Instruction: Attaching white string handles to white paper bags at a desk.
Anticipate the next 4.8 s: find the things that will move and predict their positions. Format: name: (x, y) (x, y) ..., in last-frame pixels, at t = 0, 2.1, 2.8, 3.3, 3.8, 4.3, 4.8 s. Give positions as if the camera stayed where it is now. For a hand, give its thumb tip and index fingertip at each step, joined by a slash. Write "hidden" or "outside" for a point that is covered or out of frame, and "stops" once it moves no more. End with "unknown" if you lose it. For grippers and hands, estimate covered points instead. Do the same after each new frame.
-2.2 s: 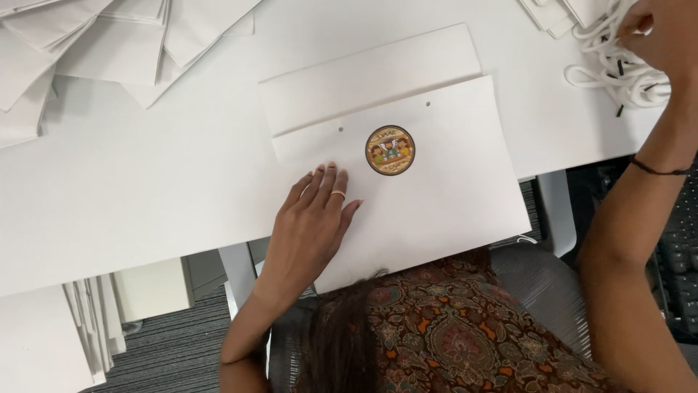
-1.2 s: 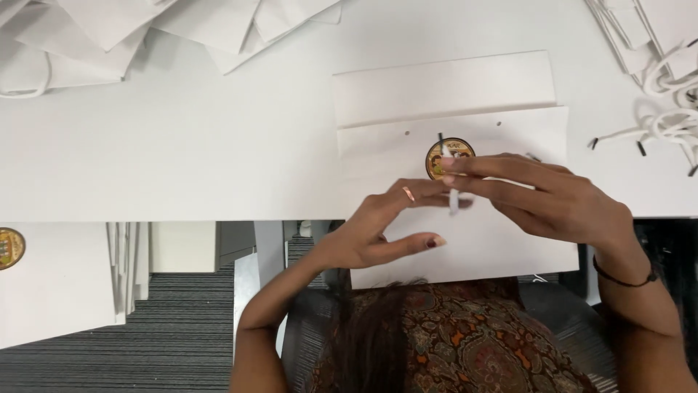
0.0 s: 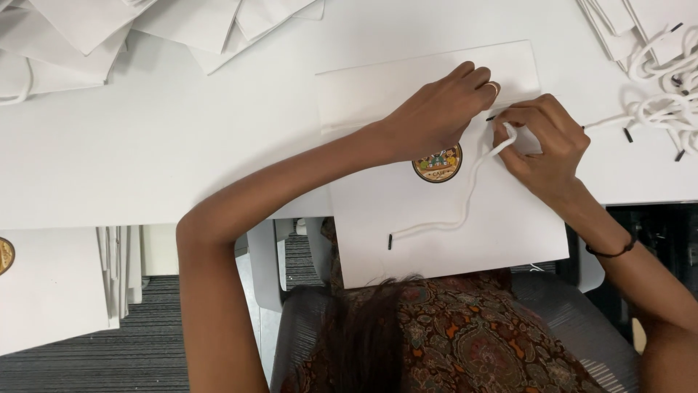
white paper bag with round logo: (442, 169) (430, 181) (426, 182) (422, 179) (431, 177) (435, 177) (438, 175)
white string handle with black tips: (466, 207) hidden (479, 150) (426, 218) (432, 221) (434, 225) (440, 220)
left hand: (460, 115)/(486, 97) (384, 167)/(380, 148) (383, 181)/(379, 153) (387, 177)/(379, 155) (388, 178)/(383, 171) (387, 180)/(382, 179) (386, 178)/(379, 164)

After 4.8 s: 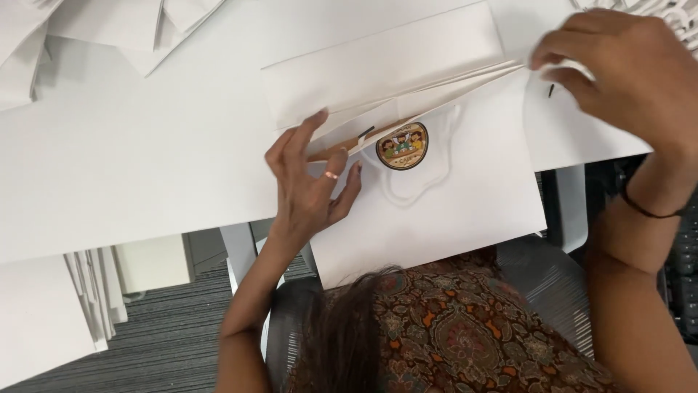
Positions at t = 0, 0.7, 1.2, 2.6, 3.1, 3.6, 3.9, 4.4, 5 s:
white string handle with black tips: (414, 200) (429, 211) (416, 217) (417, 209) (415, 213) (413, 210) (417, 211) (428, 223) (422, 218)
white string handle with black tips: hidden (592, 22) (366, 125) (359, 143) (444, 86) (506, 45) (439, 86) (414, 112) (412, 98)
left hand: (353, 163)/(342, 150) (381, 192)/(380, 189) (369, 179)/(353, 154) (360, 170)/(346, 171) (360, 171)/(348, 173) (359, 169)/(347, 174) (360, 173)/(350, 179) (376, 204)/(369, 200) (367, 187)/(355, 191)
right hand: (537, 73)/(532, 63) (549, 18)/(553, 20) (370, 125)/(357, 122) (357, 142)/(349, 126) unknown

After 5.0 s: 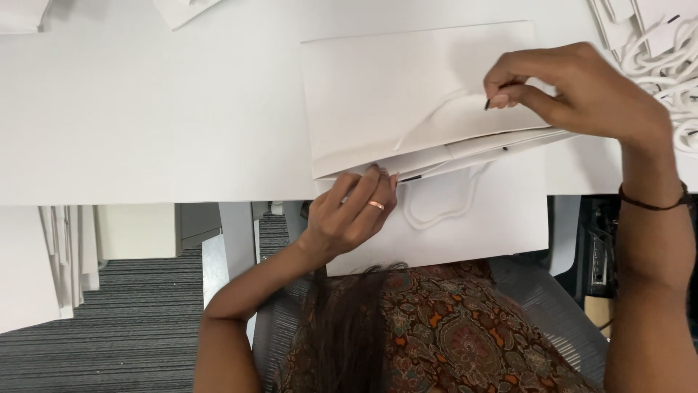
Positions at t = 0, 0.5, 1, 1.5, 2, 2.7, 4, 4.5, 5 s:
white paper bag with round logo: (429, 151) (429, 153) (431, 151) (432, 151) (433, 154) (435, 152) (385, 20) outside hidden
white string handle with black tips: (445, 216) (443, 217) (443, 216) (444, 216) (445, 218) (446, 212) (391, 1) hidden hidden
left hand: (394, 178)/(382, 180) (390, 173)/(383, 173) (391, 173)/(383, 174) (390, 172)/(383, 174) (392, 173)/(385, 172) (389, 171)/(386, 168) (231, 13)/(227, 47) outside (378, 129)/(370, 89)
right hand: (498, 101)/(493, 95) (526, 117)/(511, 117) (533, 125)/(511, 127) (534, 141)/(511, 124) (522, 136)/(507, 133) (508, 104)/(516, 118) unknown

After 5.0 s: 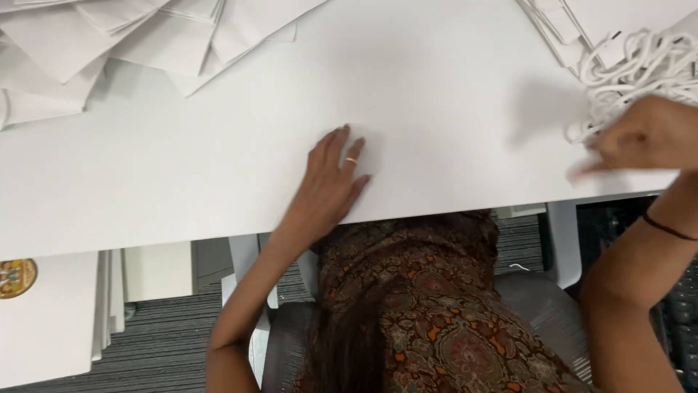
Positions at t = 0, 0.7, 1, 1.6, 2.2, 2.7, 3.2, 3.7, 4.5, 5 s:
white paper bag with round logo: (633, 16) (643, 17) (618, 65) (433, 121) (411, 142) (429, 202) (422, 200) (410, 200) (402, 197) (408, 193)
white string handle with black tips: hidden hidden hidden (502, 207) (495, 214) (459, 221) (462, 236) (458, 237) (443, 243) (443, 241)
left hand: (367, 173)/(357, 138) (400, 185)/(396, 149) (391, 173)/(379, 131) (385, 168)/(344, 117) (361, 164)/(325, 113) (361, 192)/(378, 139) (404, 165)/(397, 122) (413, 171)/(405, 156) (407, 200)/(405, 190) (415, 189)/(403, 187)
right hand: (602, 162)/(647, 158) (635, 43)/(641, 42) (567, 61)/(570, 57) (504, 169)/(520, 183) (486, 234)/(479, 233) (454, 165)/(454, 145) (430, 180)/(424, 174) (424, 166)/(433, 162) (419, 195)/(417, 177) (427, 175)/(422, 163)

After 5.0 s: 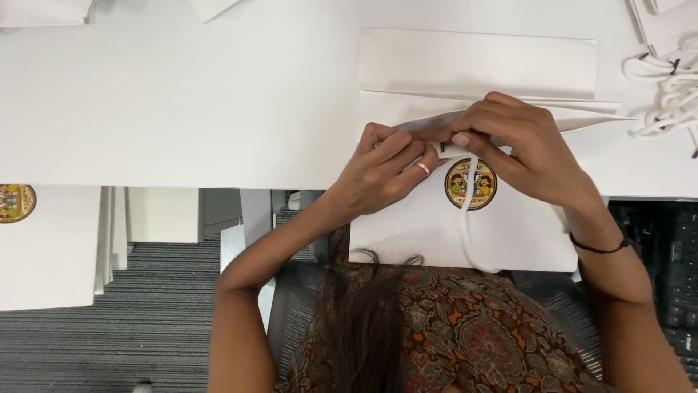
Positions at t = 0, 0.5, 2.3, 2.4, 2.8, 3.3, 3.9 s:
white paper bag with round logo: (472, 155) (473, 154) (440, 142) stops
white string handle with black tips: (464, 221) (464, 220) hidden (511, 175) (472, 173) (476, 186) (473, 188)
left hand: (437, 162)/(425, 158) (426, 161)/(424, 161) (397, 117)/(377, 111) (403, 127)/(386, 120) (404, 134)/(388, 129) (407, 146)/(394, 140) (406, 154)/(396, 145)

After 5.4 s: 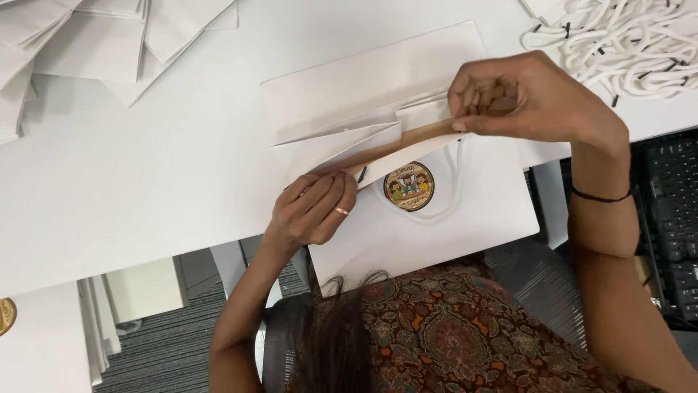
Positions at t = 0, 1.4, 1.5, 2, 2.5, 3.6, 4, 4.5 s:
white paper bag with round logo: (401, 162) (406, 169) (407, 166) (397, 173) (396, 169) (396, 170) (395, 166) (385, 172)
white string handle with black tips: (441, 216) (452, 197) (455, 193) (436, 208) (432, 211) (434, 216) (439, 209) (435, 196)
white string handle with black tips: hidden (600, 15) outside (406, 77) (405, 83) (396, 95) (427, 106) hidden
left hand: (348, 178)/(350, 177) (363, 194)/(358, 190) (369, 201)/(360, 196) (365, 201)/(361, 198) (367, 199)/(362, 196) (366, 200)/(363, 195) (369, 206)/(357, 191) (404, 178)/(398, 136)
right hand: (463, 140)/(453, 122) (593, 6)/(590, 8) outside/(602, 3) (376, 145)/(356, 145) (395, 171)/(357, 152) (378, 131)/(362, 129) (460, 79)/(460, 91) unknown

